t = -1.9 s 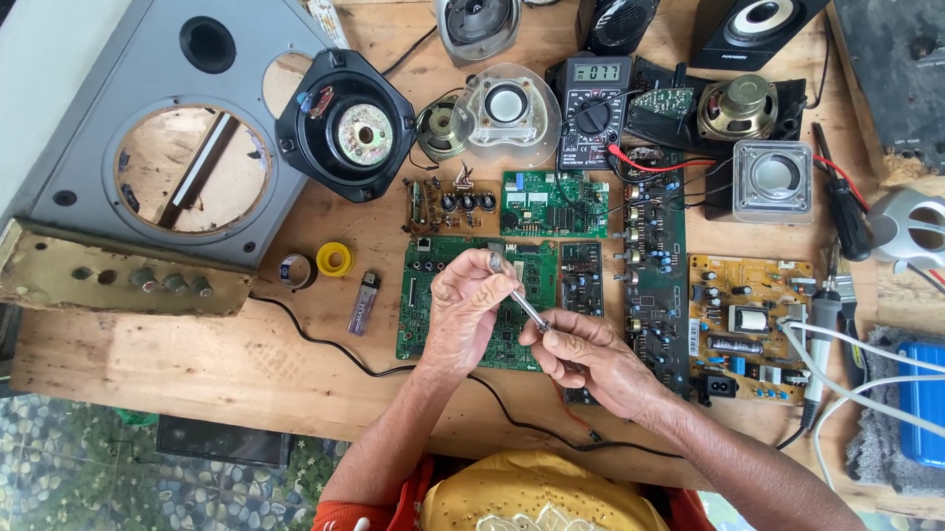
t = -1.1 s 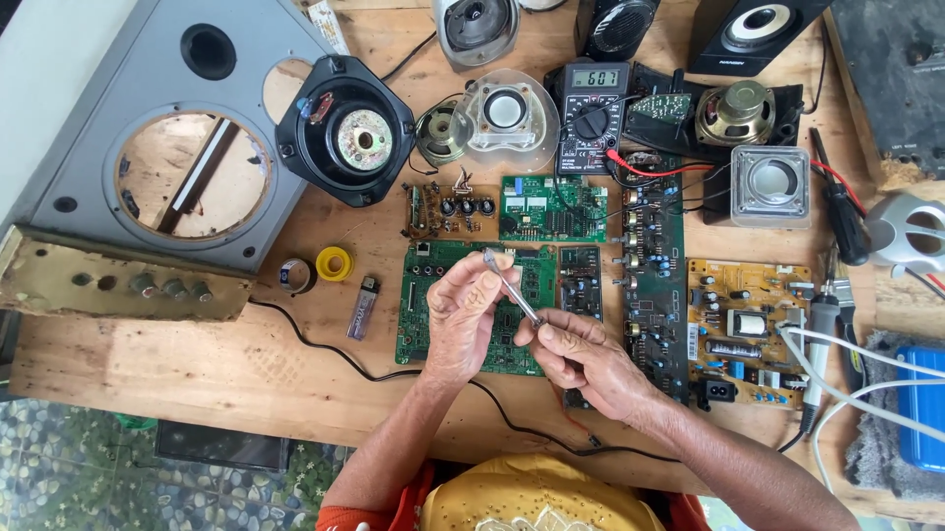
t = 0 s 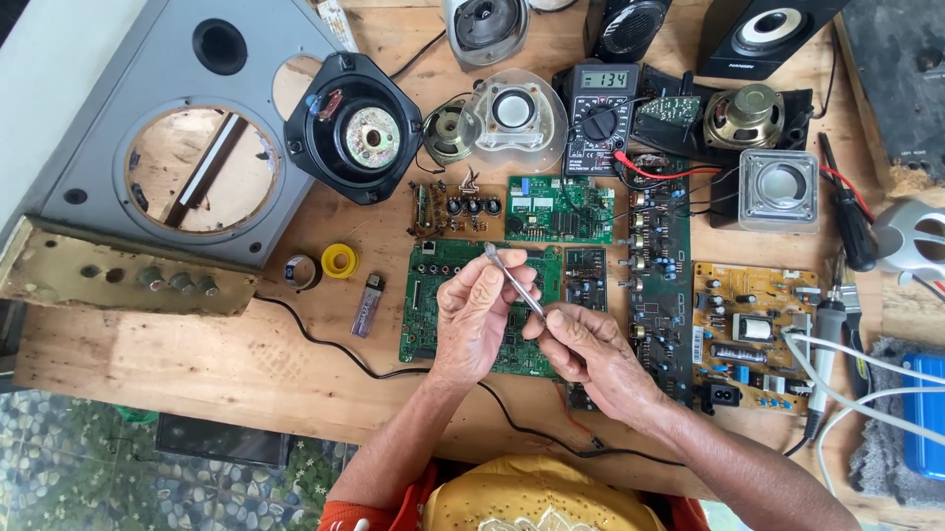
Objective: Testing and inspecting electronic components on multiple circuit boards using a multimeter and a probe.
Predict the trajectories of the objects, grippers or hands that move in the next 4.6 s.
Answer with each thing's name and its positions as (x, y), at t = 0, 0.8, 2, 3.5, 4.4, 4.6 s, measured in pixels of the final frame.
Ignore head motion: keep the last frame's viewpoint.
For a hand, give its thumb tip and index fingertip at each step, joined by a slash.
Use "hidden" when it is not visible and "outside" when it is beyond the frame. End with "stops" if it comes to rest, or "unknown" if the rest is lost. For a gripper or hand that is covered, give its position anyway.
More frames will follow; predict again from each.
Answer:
slim silver metal tool: (527, 298) (537, 303) (546, 315) stops
right hand: (552, 313)/(529, 330) (561, 312)/(537, 315) (569, 317)/(538, 331) (564, 331)/(548, 327) stops

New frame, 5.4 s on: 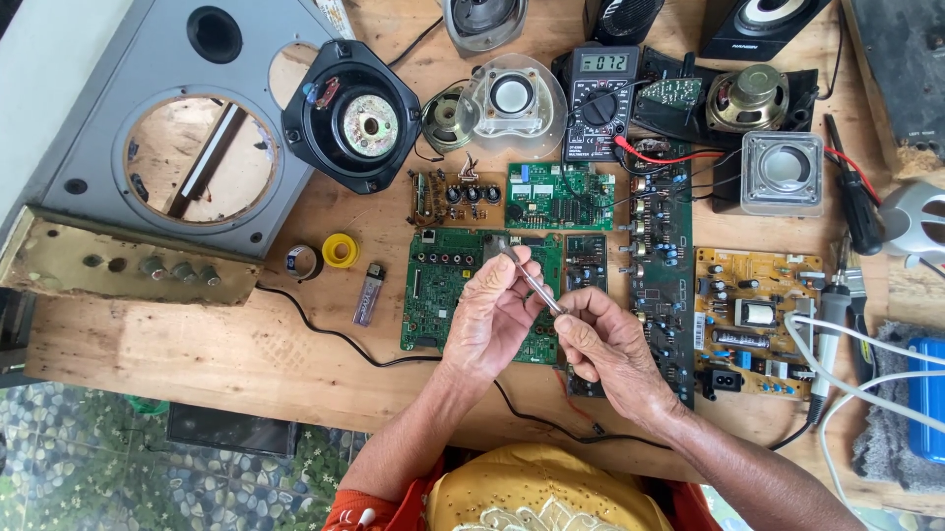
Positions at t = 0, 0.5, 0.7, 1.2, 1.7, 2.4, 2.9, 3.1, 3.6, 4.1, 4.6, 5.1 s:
slim silver metal tool: (548, 299) (552, 298) (553, 298) (552, 302) (552, 301) (554, 306) (588, 322) (585, 313) (574, 309) (562, 311) (543, 314) (523, 309)
small grey metal component: (501, 245) (500, 246) (500, 246) (505, 245) (502, 246) (507, 249) (362, 261) hidden hidden hidden (348, 280) (348, 280)
left hand: (509, 265)/(523, 249) (509, 264)/(523, 247) (509, 262)/(516, 251) (514, 261)/(523, 252) (510, 263)/(523, 253) (514, 261)/(519, 257) (366, 266)/(358, 260) (351, 279)/(344, 277) (354, 276)/(344, 280) (355, 279)/(344, 280) (517, 345)/(524, 313) (533, 337)/(546, 327)
right hand: (561, 322)/(555, 317) (563, 321)/(561, 315) (562, 320)/(562, 313) (557, 321)/(561, 312) (561, 322)/(561, 316) (566, 328)/(565, 323) (627, 349)/(602, 319) (597, 337)/(596, 317) (585, 336)/(579, 321) (575, 338)/(570, 324) (571, 330)/(563, 306) (550, 332)/(544, 293)

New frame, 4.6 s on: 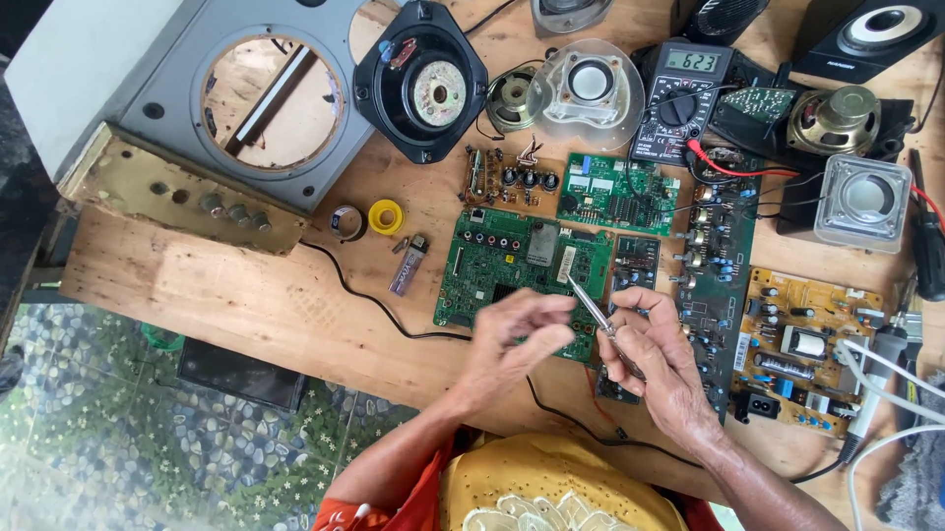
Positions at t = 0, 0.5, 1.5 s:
slim silver metal tool: (594, 310) (579, 301) (433, 258)
left hand: (568, 336)/(576, 305) (591, 330)/(603, 322) (440, 274)/(431, 264)
right hand: (622, 330)/(615, 304) (604, 328)/(597, 289) (644, 331)/(629, 341)

